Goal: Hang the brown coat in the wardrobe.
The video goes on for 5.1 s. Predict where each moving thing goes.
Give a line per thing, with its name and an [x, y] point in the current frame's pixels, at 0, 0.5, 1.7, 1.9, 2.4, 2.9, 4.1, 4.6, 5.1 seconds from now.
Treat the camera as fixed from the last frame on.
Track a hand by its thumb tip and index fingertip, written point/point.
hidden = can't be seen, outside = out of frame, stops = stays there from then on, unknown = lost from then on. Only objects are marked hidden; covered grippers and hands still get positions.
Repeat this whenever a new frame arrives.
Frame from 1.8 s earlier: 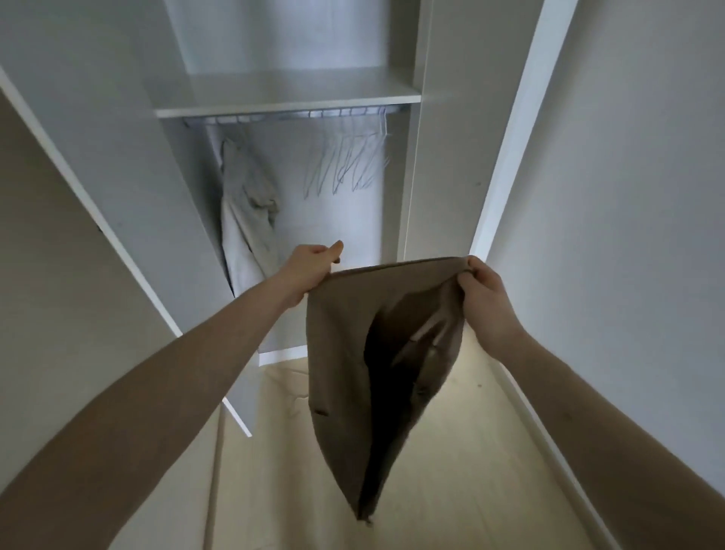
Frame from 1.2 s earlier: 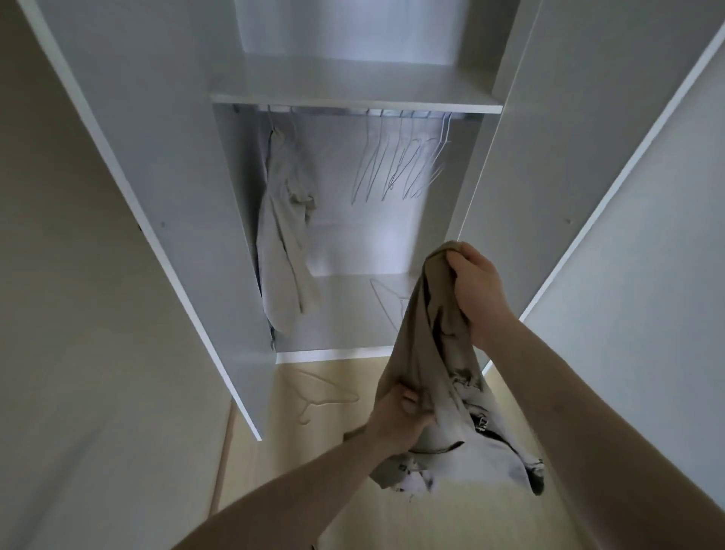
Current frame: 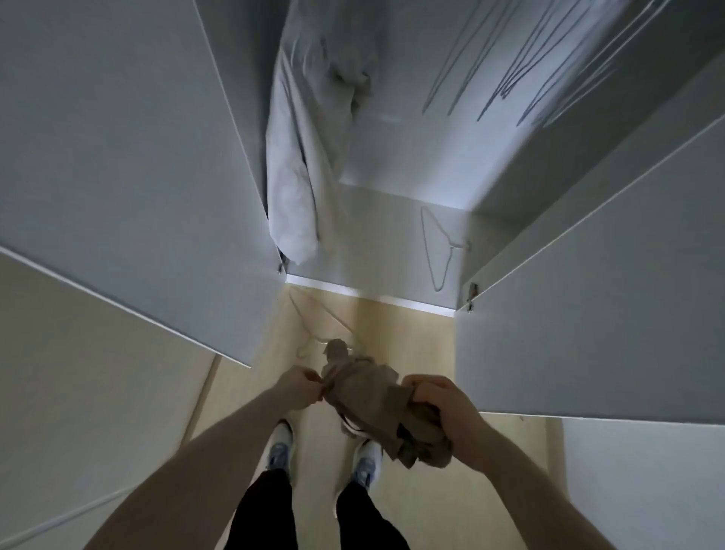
brown coat: [379, 406] [330, 382] [324, 380] [318, 365] [277, 371] [312, 526] outside [355, 511] outside
pale pink hanger: [321, 323] [321, 323] [352, 348] [356, 345] [346, 312] [324, 273] outside [495, 340] [491, 453]
left hand: [323, 391]/[321, 397] [307, 402]/[301, 409] [300, 371]/[299, 376] [307, 363]/[308, 356] [329, 356]/[341, 383] [269, 532]/[294, 425] [357, 523]/[314, 452] [109, 223]/[133, 221] unknown
right hand: [404, 389]/[398, 395] [372, 414]/[374, 419] [353, 365]/[354, 363] [361, 373]/[358, 374] [329, 413]/[346, 403] [410, 422]/[379, 418] [442, 480]/[442, 463] [537, 505]/[503, 463] outside

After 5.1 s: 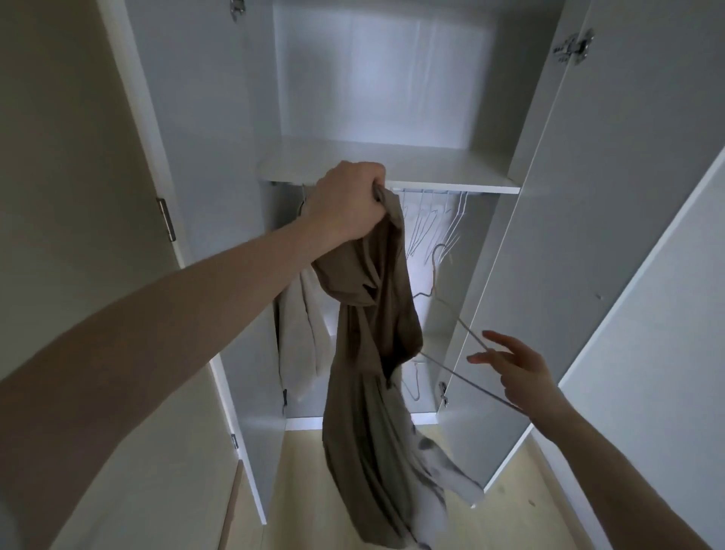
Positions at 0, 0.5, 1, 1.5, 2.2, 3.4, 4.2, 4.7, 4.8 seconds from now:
brown coat: [374, 369] [323, 368] [343, 340] [393, 349] [321, 352] [373, 312] [402, 330] [431, 344] [430, 344]
pale pink hanger: [442, 329] [488, 332] [430, 312] [448, 303] [459, 325] [480, 209] [410, 170] [399, 182] [404, 178]
left hand: [371, 196]/[371, 202] [364, 229]/[368, 233] [378, 175]/[390, 185] [426, 143]/[434, 155] [451, 254]/[453, 251] [388, 170]/[360, 191] [348, 183]/[312, 211] [393, 165]/[374, 156] [390, 167]/[387, 175]
right hand: [493, 353]/[484, 340] [592, 370]/[577, 374] [528, 329]/[518, 336] [519, 313]/[517, 337] [488, 341]/[500, 381] [403, 307]/[410, 298] [508, 277]/[505, 265] [512, 262]/[510, 244] [517, 267]/[513, 249]

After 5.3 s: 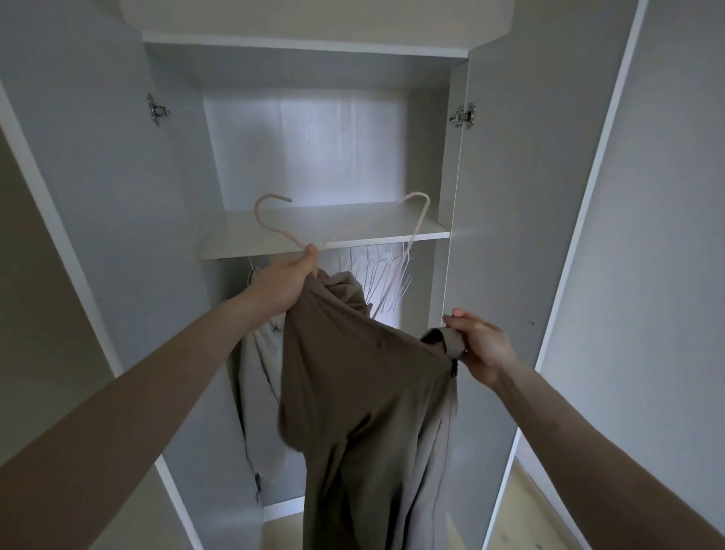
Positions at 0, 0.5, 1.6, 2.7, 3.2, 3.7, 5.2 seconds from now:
brown coat: [368, 408] [409, 408] [317, 397] [311, 382] [281, 363] [262, 392] [343, 395]
pale pink hanger: [346, 255] [308, 270] [380, 226] [325, 180] [342, 183] [256, 215] [338, 313]
left hand: [315, 241]/[311, 284] [311, 290]/[324, 309] [369, 201]/[372, 232] [298, 146]/[295, 176] [323, 143]/[292, 160] [232, 176]/[189, 193] [309, 279]/[302, 298]
right hand: [442, 321]/[448, 314] [469, 303]/[468, 296] [332, 410]/[327, 429] [378, 498]/[400, 475] [292, 434]/[300, 395] [355, 352]/[352, 349] [450, 228]/[439, 234]

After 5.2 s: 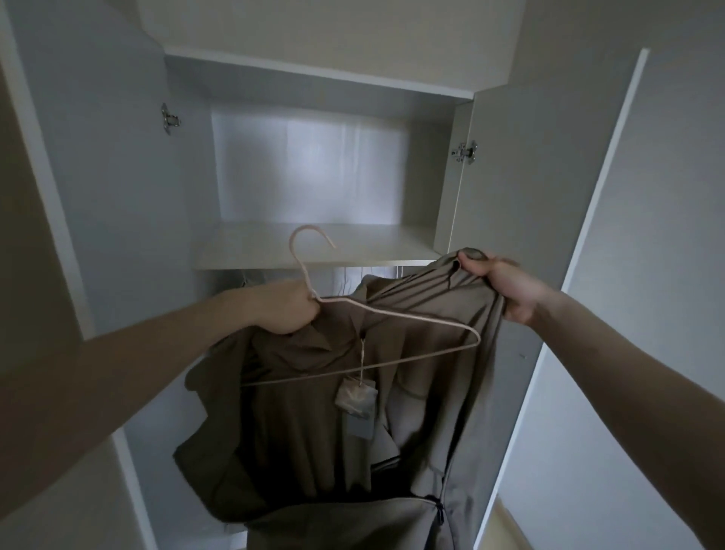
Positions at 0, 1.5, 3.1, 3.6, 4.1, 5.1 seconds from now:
brown coat: [340, 420] [356, 425] [367, 425] [370, 469] [346, 511] [337, 470]
pale pink hanger: [340, 335] [360, 316] [383, 324] [372, 359] [337, 370] [331, 367]
left hand: [314, 299]/[305, 317] [363, 293]/[368, 286] unknown
right hand: [456, 259]/[443, 263] [391, 316]/[383, 316] [410, 328]/[411, 340] [385, 370]/[402, 357] [323, 435]/[330, 427] [331, 407]/[330, 401]

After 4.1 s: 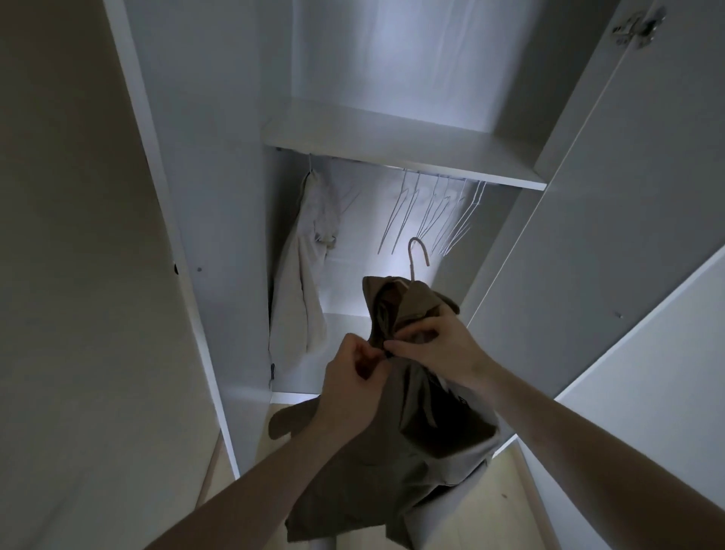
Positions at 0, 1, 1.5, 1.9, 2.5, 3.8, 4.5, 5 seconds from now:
brown coat: [397, 420] [391, 380] [412, 383] [419, 388] [421, 390] [412, 349] [374, 293] [343, 282]
pale pink hanger: [410, 284] [400, 278] [485, 238] [466, 228] [413, 264] [415, 277] [366, 234] [335, 231]
left hand: [385, 356]/[374, 359] [373, 348]/[362, 355] [325, 424]/[315, 437] [321, 437]/[317, 433] [352, 258]/[349, 252] [400, 277]/[394, 294] [348, 242]/[354, 249] [321, 239]/[326, 247]
right hand: [385, 345]/[391, 339] [393, 319]/[393, 313] [449, 277]/[452, 272] [434, 272]/[434, 267] [432, 301]/[432, 295] [425, 306]/[431, 298] [394, 263]/[402, 261] [379, 233]/[381, 226]

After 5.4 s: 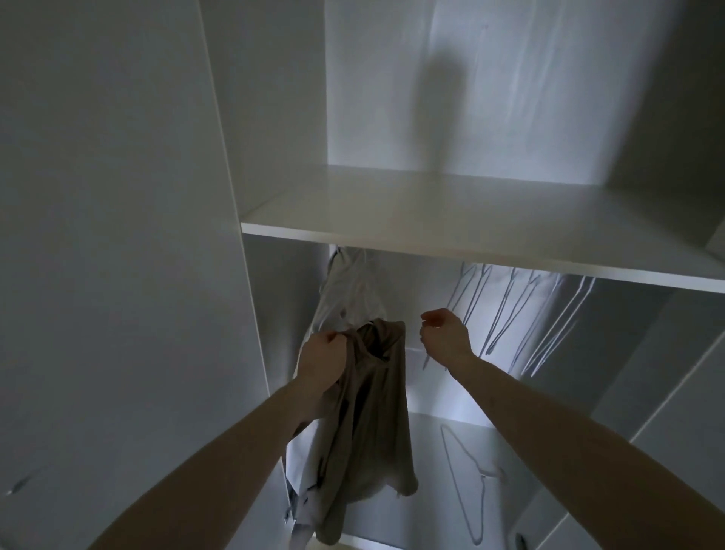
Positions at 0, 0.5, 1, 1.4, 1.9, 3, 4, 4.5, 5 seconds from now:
brown coat: [360, 420] [400, 373] [349, 415] [309, 438] [317, 430] [384, 334] [375, 345] [363, 338] [363, 338]
pale pink hanger: [353, 327] [384, 300] [321, 339] [297, 355] [307, 340] [376, 264] hidden hidden hidden
bunch of thin wire hangers: [363, 284] [363, 284] [363, 284] [353, 285] [399, 310] [442, 314] [434, 310] stops
left hand: [337, 337]/[343, 351] [370, 310]/[377, 318] [302, 355]/[316, 362] [273, 372]/[285, 376] [283, 356]/[290, 366] [365, 269]/[373, 271] [338, 282]/[335, 275] [344, 308]/[349, 291] [427, 477]/[443, 470]
right hand: [426, 331]/[423, 317] [450, 314]/[445, 304] [338, 301]/[360, 306] [323, 310]/[327, 315] [406, 319]/[406, 326] [445, 329]/[446, 336] [435, 351]/[440, 337] [420, 358]/[424, 346] outside/[533, 545]

